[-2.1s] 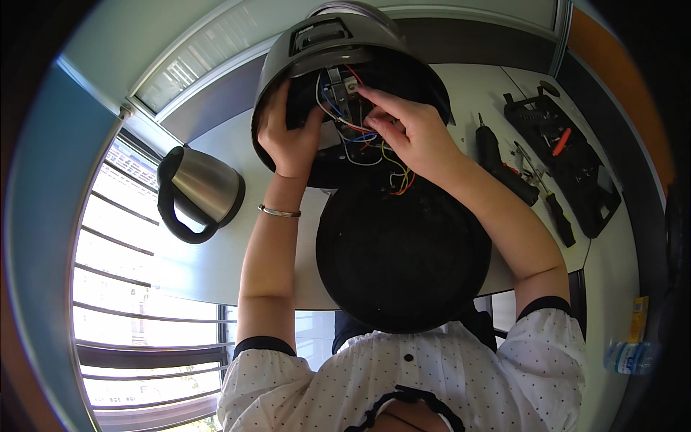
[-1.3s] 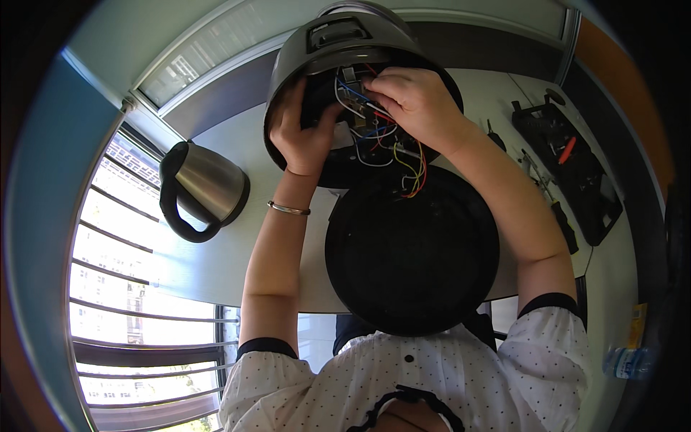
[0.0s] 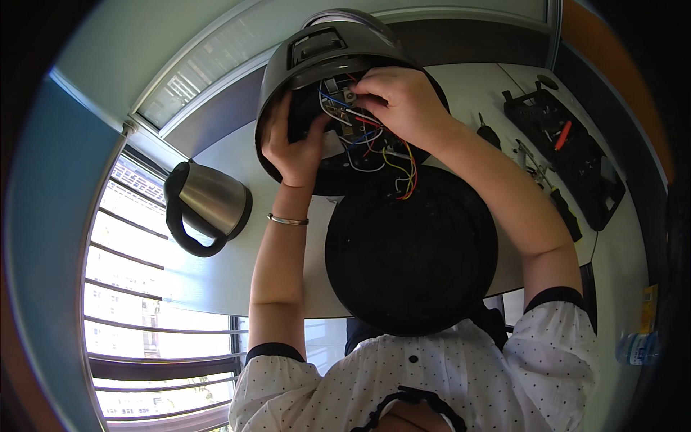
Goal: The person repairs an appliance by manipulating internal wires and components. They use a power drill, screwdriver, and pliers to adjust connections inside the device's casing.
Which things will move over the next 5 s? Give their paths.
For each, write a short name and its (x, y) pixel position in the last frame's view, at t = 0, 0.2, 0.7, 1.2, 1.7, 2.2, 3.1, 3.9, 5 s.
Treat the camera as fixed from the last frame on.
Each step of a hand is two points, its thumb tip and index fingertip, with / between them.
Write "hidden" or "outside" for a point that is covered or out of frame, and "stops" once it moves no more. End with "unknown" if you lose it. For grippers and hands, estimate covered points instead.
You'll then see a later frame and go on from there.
gray rice cooker body: (349, 100) (349, 101) (346, 100) (345, 97) (353, 97) (349, 98) (346, 98) (335, 105) (329, 102)
left hand: (326, 112)/(291, 91) (328, 113)/(292, 91) (326, 115)/(292, 90) (331, 118)/(296, 85) (328, 119)/(295, 84) (325, 115)/(289, 91) (324, 110)/(289, 91) (336, 102)/(295, 85) (339, 100)/(299, 82)
right hand: (361, 101)/(356, 91) (362, 101)/(360, 93) (353, 116)/(359, 95) (357, 113)/(357, 90) (350, 111)/(361, 99) (351, 110)/(354, 90) (350, 111)/(351, 90) (386, 100)/(379, 88) (366, 115)/(362, 98)

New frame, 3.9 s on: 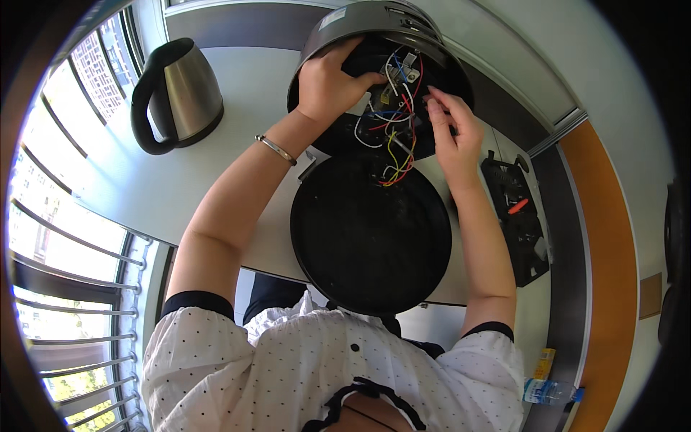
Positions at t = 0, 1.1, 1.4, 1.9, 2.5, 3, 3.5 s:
right hand: (430, 103)/(430, 91) (407, 103)/(413, 89) (410, 105)/(417, 82) (403, 115)/(406, 87) (402, 117)/(405, 88) (399, 124)/(406, 92) (397, 132)/(404, 94)

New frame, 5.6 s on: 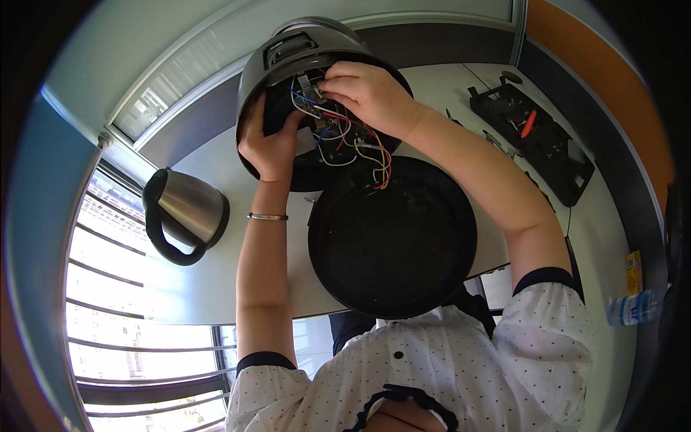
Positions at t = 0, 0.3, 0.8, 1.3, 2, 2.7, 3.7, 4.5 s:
left hand: (298, 108)/(265, 93) (298, 108)/(266, 93) (297, 107)/(265, 92) (290, 107)/(259, 95) (286, 111)/(257, 97) (296, 109)/(263, 94) (278, 116)/(251, 100) (301, 107)/(266, 91)
right hand: (331, 97)/(324, 87) (330, 97)/(326, 85) (337, 99)/(339, 79) (530, 153)/(530, 146) (486, 139)/(482, 134) (477, 178)/(479, 151) (511, 126)/(519, 122) (414, 109)/(410, 93)

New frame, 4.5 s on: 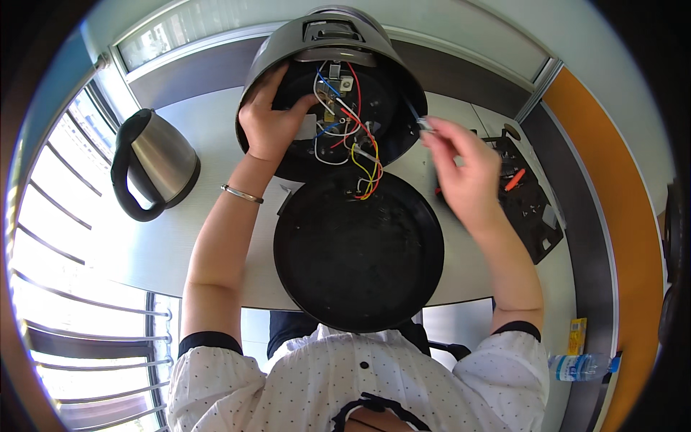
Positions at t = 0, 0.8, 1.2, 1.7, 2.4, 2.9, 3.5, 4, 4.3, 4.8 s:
small metal socket bit: (423, 124) (393, 97) (396, 123) (510, 135) hidden hidden (494, 148) (366, 95) (361, 96) (356, 93)
left hand: (314, 93)/(287, 64) (322, 93)/(292, 65) (320, 93)/(291, 65) (303, 91)/(281, 65) (293, 90)/(272, 67) (298, 91)/(276, 66) (315, 93)/(288, 66) stops
right hand: (428, 137)/(430, 121) (395, 100)/(385, 84) (403, 115)/(386, 111) (503, 137)/(505, 135) (495, 168)/(499, 175) (481, 183)/(482, 179) (496, 155)/(499, 155) (373, 106)/(382, 103) (366, 108)/(372, 103) (362, 108)/(371, 110)

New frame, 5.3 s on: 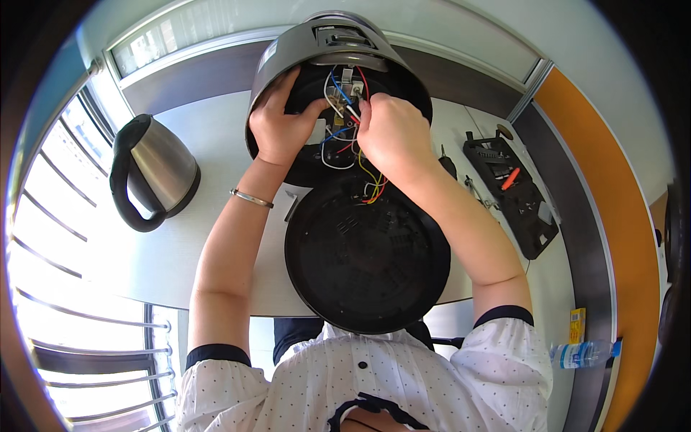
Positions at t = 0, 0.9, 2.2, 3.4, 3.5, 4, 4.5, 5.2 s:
right hand: (363, 111)/(371, 118) (365, 93)/(362, 97) (375, 114)/(380, 110) (370, 114)/(382, 112) (369, 113)/(382, 115) (375, 101)/(392, 111) (374, 106)/(387, 110) (367, 105)/(386, 114)

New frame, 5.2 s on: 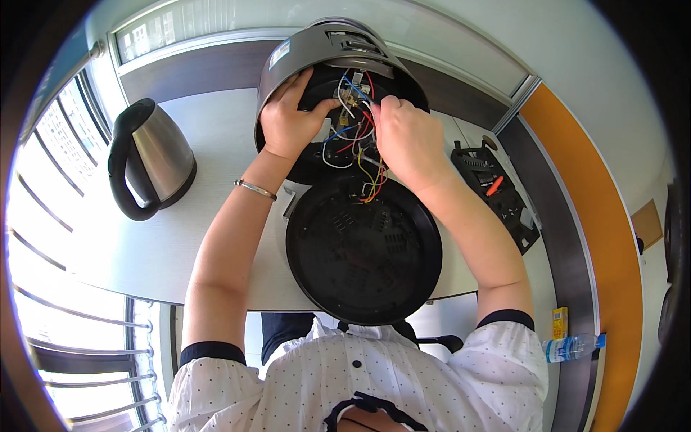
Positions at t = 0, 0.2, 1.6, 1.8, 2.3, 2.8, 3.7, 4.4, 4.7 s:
small metal socket bit: (367, 100) (366, 99) (365, 91) (365, 91) (384, 104) (369, 99) (360, 97) stops
right hand: (373, 109)/(389, 119) (371, 107)/(384, 119) (367, 91)/(367, 101) (368, 91)/(367, 102) (388, 115)/(389, 111) (376, 109)/(378, 103) (365, 100)/(369, 115) (362, 96)/(359, 110) (363, 97)/(359, 111)

